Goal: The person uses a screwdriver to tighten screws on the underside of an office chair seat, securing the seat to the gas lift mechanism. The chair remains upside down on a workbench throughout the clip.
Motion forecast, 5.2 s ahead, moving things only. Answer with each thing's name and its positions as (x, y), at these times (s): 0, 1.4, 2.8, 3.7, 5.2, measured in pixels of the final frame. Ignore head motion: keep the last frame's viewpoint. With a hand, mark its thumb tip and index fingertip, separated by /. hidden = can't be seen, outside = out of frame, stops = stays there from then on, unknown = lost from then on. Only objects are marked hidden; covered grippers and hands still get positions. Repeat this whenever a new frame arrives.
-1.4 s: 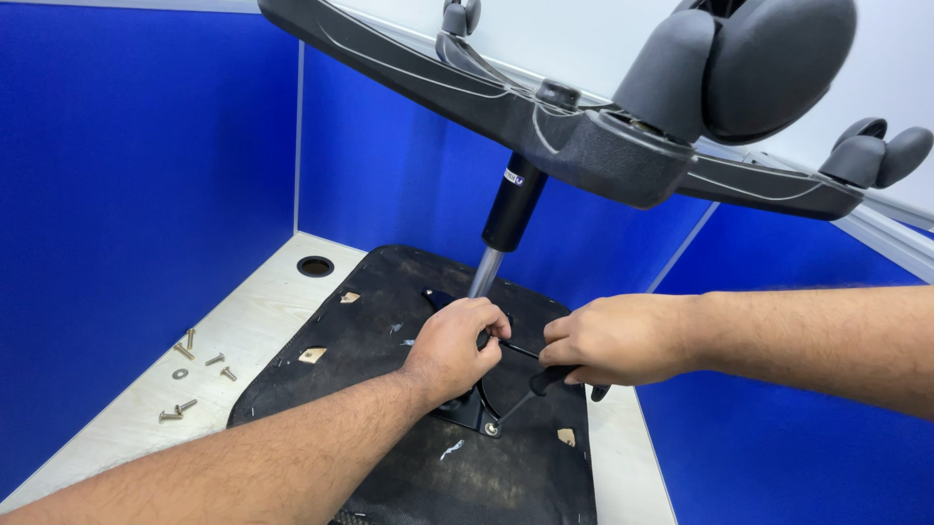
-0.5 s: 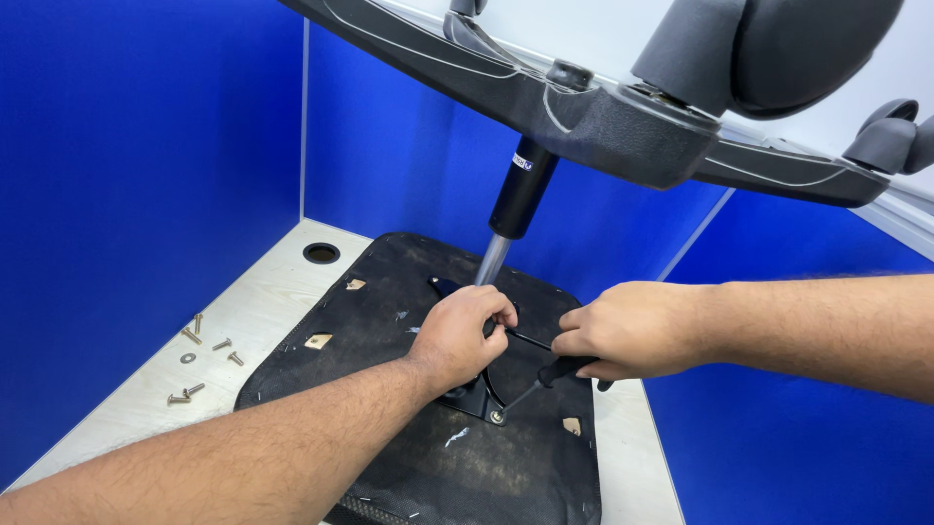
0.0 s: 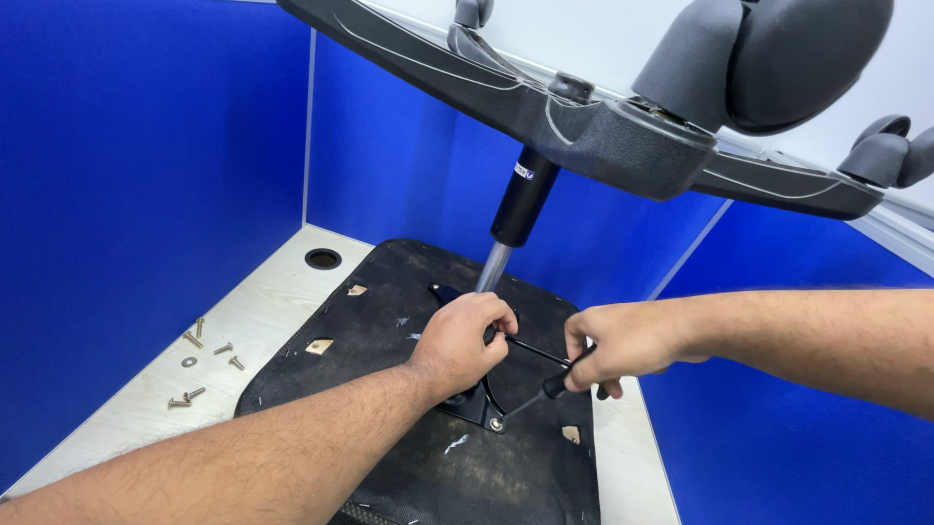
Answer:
right hand: (572, 383)/(586, 373) (561, 389)/(567, 374) (584, 388)/(568, 363) (592, 380)/(574, 354) (555, 365)/(584, 375)

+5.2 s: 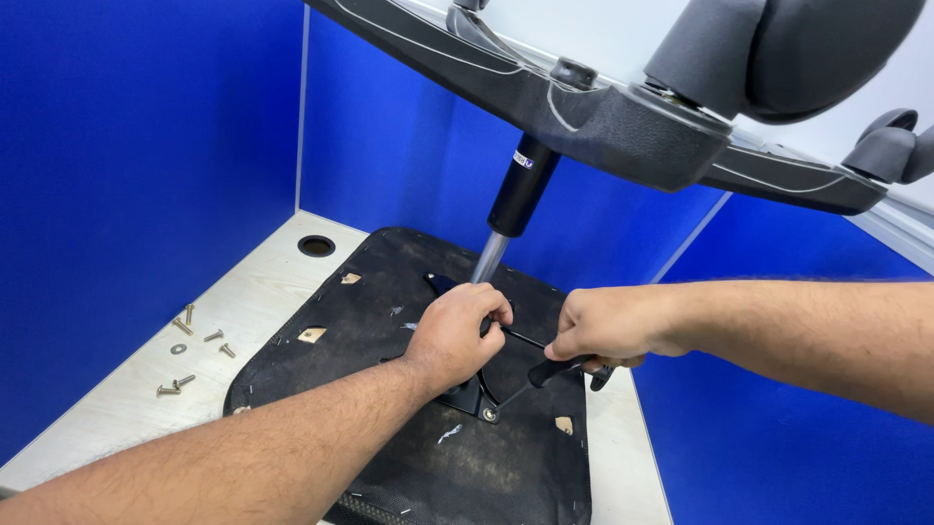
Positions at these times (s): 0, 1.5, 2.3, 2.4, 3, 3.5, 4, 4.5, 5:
right hand: (550, 355)/(580, 365) (566, 383)/(562, 361) (575, 381)/(548, 357) (584, 379)/(556, 359) (558, 358)/(560, 367) (575, 378)/(557, 359) (556, 360)/(563, 363) (561, 380)/(543, 351) (554, 370)/(552, 360)

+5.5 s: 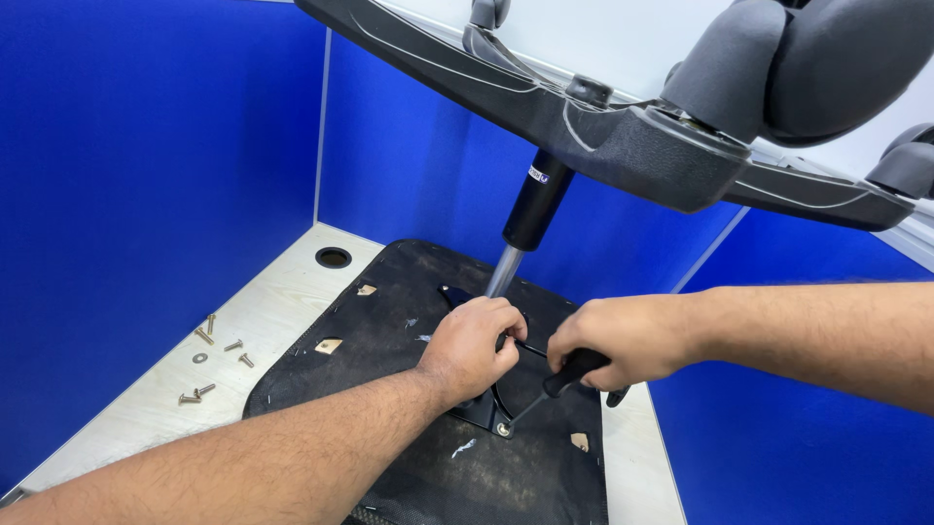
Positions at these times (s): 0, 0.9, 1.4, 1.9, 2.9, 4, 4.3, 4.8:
black-handled screwdriver: (553, 386) (547, 391) (551, 389) (555, 390) (554, 386) (516, 361) (515, 409) (500, 453)
black office chair with wheeled base: (498, 287) (498, 287) (498, 287) (498, 287) (498, 287) (498, 287) (498, 287) (504, 317)
left hand: (511, 340)/(515, 339) (513, 342)/(516, 339) (512, 343)/(516, 341) (512, 341)/(516, 340) (511, 340)/(515, 338) (515, 342)/(516, 332) (435, 310)/(440, 298) (350, 379)/(334, 338)
right hand: (587, 386)/(562, 373) (584, 393)/(571, 377) (583, 385)/(570, 365) (582, 389)/(573, 378) (575, 383)/(581, 374) (538, 361)/(542, 348) (544, 421)/(540, 397) (519, 490)/(521, 462)

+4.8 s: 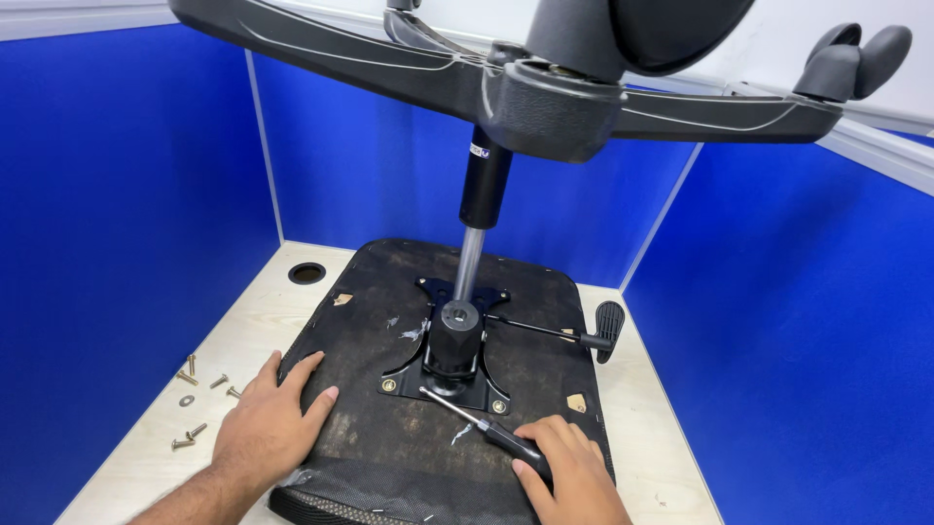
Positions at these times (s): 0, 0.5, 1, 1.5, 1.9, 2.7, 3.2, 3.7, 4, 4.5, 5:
black-handled screwdriver: (493, 432) (501, 436) (521, 427) (471, 435) (472, 428) (469, 437) (472, 418) (468, 407) (476, 419) (490, 448) (493, 447)
black office chair with wheeled base: (461, 299) (463, 302) (447, 308) (442, 309) (441, 307) (448, 318) (424, 304) (420, 295) (432, 306) (451, 324) (451, 324)
brass screw: (196, 430) (196, 430) (196, 430) (196, 430) (196, 430) (196, 430) (196, 430) (196, 430) (196, 430) (192, 432) (198, 407)
left hand: (333, 389)/(313, 353) (334, 401)/(311, 364) (347, 434)/(307, 393) (315, 393)/(283, 364) (315, 392)/(279, 367) (297, 389)/(285, 372) (276, 402)/(263, 387) (280, 390)/(262, 371) (288, 414)/(271, 379) (193, 443)/(184, 431) (196, 416)/(196, 412)
right hand: (517, 463)/(516, 436) (526, 467)/(525, 440) (547, 452)/(543, 426) (496, 463)/(496, 434) (491, 453)/(497, 427) (488, 462)/(495, 430) (493, 439)/(497, 421) (485, 424)/(493, 409) (493, 438)/(502, 424) (505, 468)/(517, 455) (506, 467)/(515, 451)

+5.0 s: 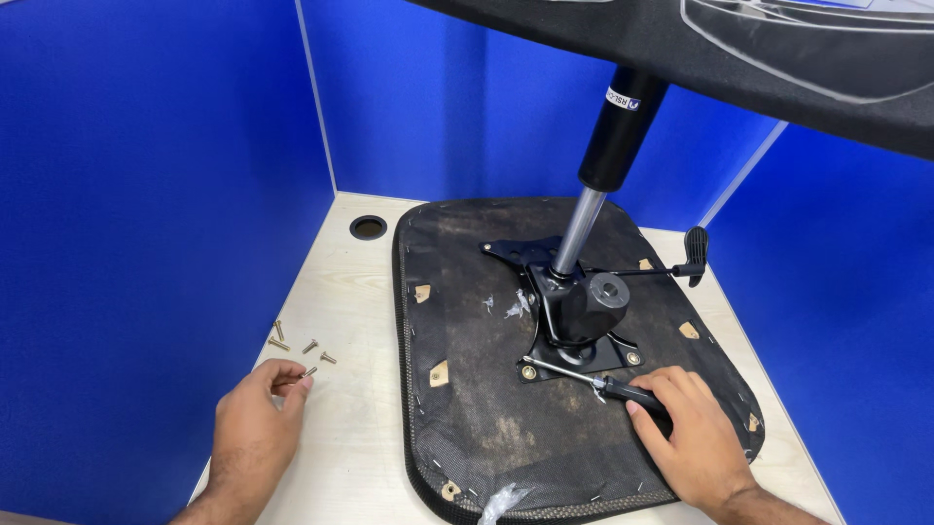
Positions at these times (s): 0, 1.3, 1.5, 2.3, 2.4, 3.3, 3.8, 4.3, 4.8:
black-handled screwdriver: (611, 388) (615, 389) (616, 389) (571, 411) (560, 417) (516, 433) (494, 437) (469, 426) (465, 429)
brass screw: (306, 373) (456, 488) stops
left hand: (309, 383)/(303, 378) (457, 494)/(462, 476) (459, 499)/(463, 456) (463, 491)/(460, 468) (462, 490)/(459, 467) (465, 483)/(462, 467) (463, 481)/(460, 464) (465, 497)/(462, 469) (464, 502)/(464, 478)
right hand: (632, 407)/(633, 390) (637, 408)/(640, 388) (635, 407)/(640, 388) (598, 401)/(611, 362) (582, 403)/(593, 356) (531, 424)/(542, 363) (503, 437)/(495, 368) (494, 400)/(464, 356) (491, 397)/(459, 353)

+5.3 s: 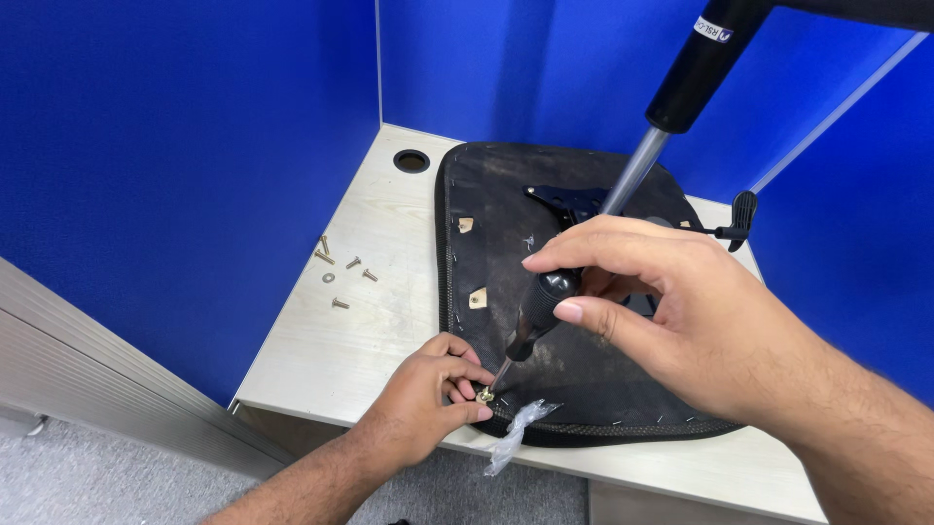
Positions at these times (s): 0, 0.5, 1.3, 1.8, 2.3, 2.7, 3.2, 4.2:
black-handled screwdriver: (524, 337) (531, 340) (531, 332) (529, 334) (529, 332) (537, 328) (546, 335) (532, 332)
left hand: (488, 418)/(493, 389) (481, 392)/(502, 347) (543, 365)/(535, 333) (539, 363)/(534, 330) (536, 360)/(532, 327) (545, 363)/(544, 313) (554, 351)/(553, 308) (532, 358)/(539, 312)
right hand: (564, 316)/(539, 266) (554, 327)/(564, 282) (563, 317)/(537, 273) (560, 320)/(530, 273) (559, 317)/(535, 270) (564, 315)/(540, 269) (577, 330)/(550, 285) (552, 326)/(541, 273)

